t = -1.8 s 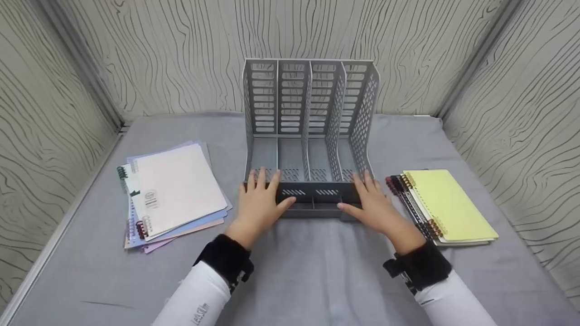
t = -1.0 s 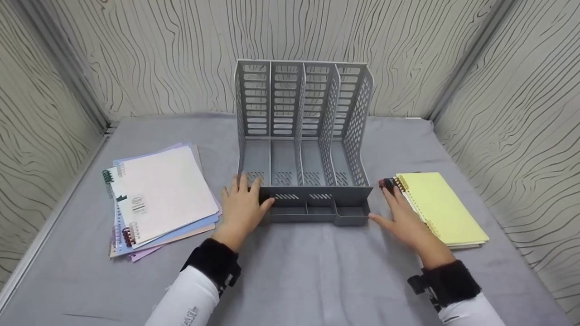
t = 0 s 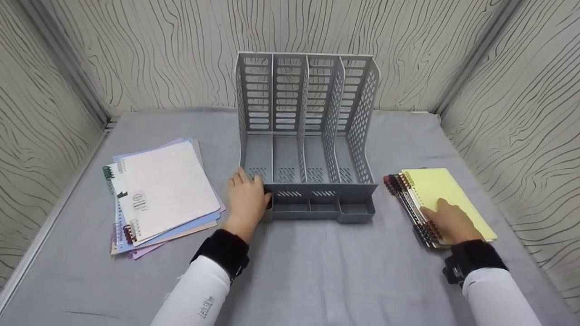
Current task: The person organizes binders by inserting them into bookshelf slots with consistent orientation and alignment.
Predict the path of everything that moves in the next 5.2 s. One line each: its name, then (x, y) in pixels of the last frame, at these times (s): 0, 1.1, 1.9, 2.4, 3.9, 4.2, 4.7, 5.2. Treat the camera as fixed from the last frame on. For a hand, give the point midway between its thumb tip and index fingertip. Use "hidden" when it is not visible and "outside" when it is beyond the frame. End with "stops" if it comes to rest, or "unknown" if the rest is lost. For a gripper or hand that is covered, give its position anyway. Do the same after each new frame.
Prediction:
yellow spiral notebook: (446, 201) (454, 199) (466, 161) (436, 145) (366, 125) stops
right hand: (435, 215) (445, 206) (474, 187) (453, 165) (379, 144) (376, 143) (373, 144) (372, 150)

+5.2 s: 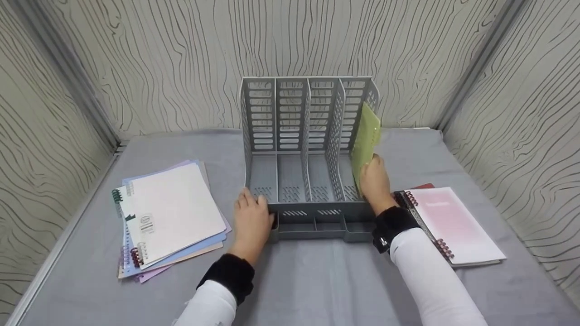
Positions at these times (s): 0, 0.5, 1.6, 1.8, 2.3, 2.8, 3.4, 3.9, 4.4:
yellow spiral notebook: (365, 145) (364, 148) (376, 148) (376, 150) (366, 150) stops
pink notebook with red rings: (455, 224) (455, 224) (455, 224) (455, 224) (455, 224) (460, 215) (463, 217) (466, 216) (469, 201)
right hand: (376, 166) (375, 175) (375, 172) (375, 173) (394, 181) (435, 222) (437, 227) (444, 217) (465, 207)

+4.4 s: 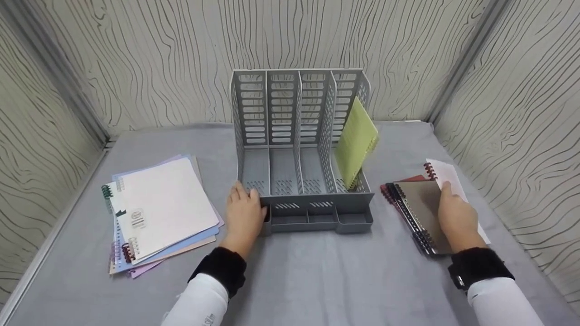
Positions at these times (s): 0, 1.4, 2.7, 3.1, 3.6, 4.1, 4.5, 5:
pink notebook with red rings: (455, 192) (412, 149) (374, 141) (366, 138) (358, 135) (353, 139) stops
right hand: (453, 198) (432, 173) (396, 161) (386, 157) (375, 148) (367, 150) (366, 148) (362, 155)

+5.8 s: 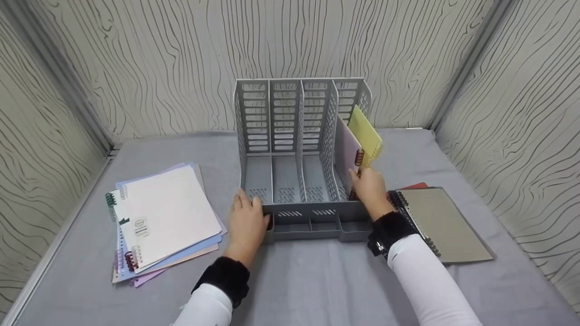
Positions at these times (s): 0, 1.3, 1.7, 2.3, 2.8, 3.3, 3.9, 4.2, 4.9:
gray-olive spiral notebook: (444, 224) (444, 224) (444, 224) (443, 217) (443, 217) (448, 217) (443, 200) (439, 184) (423, 189)
right hand: (360, 181) (371, 187) (410, 205) (425, 228) (423, 232) (431, 225) (451, 215) (453, 203) (441, 205)

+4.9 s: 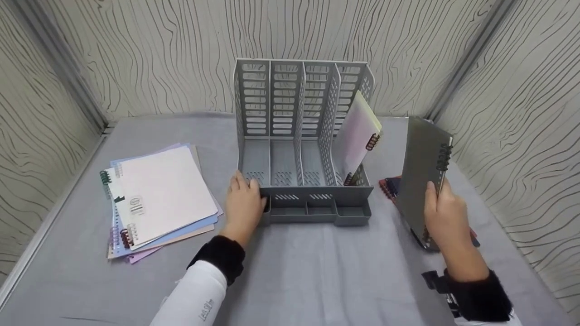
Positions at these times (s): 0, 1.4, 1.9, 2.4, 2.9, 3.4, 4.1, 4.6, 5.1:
gray-olive spiral notebook: (424, 177) (390, 139) (365, 122) (352, 128) (350, 134) stops
navy spiral notebook: (394, 186) (394, 186) (394, 186) (394, 186) (394, 186) (394, 186) (394, 186) (394, 186) (430, 203)
right hand: (438, 194) (403, 172) (375, 152) (362, 148) (360, 151) (357, 159) (354, 166) (384, 180) (415, 213)

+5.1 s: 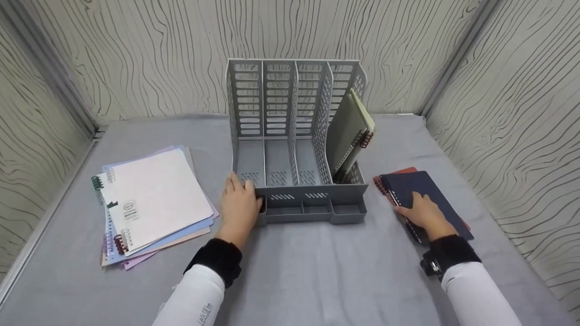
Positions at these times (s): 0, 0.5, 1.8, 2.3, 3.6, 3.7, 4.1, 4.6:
navy spiral notebook: (423, 199) (424, 198) (431, 192) (436, 154) (393, 153) (386, 154) (365, 155) (352, 153)
right hand: (411, 209) (412, 214) (432, 203) (444, 180) (403, 192) (397, 194) (380, 195) (369, 193)

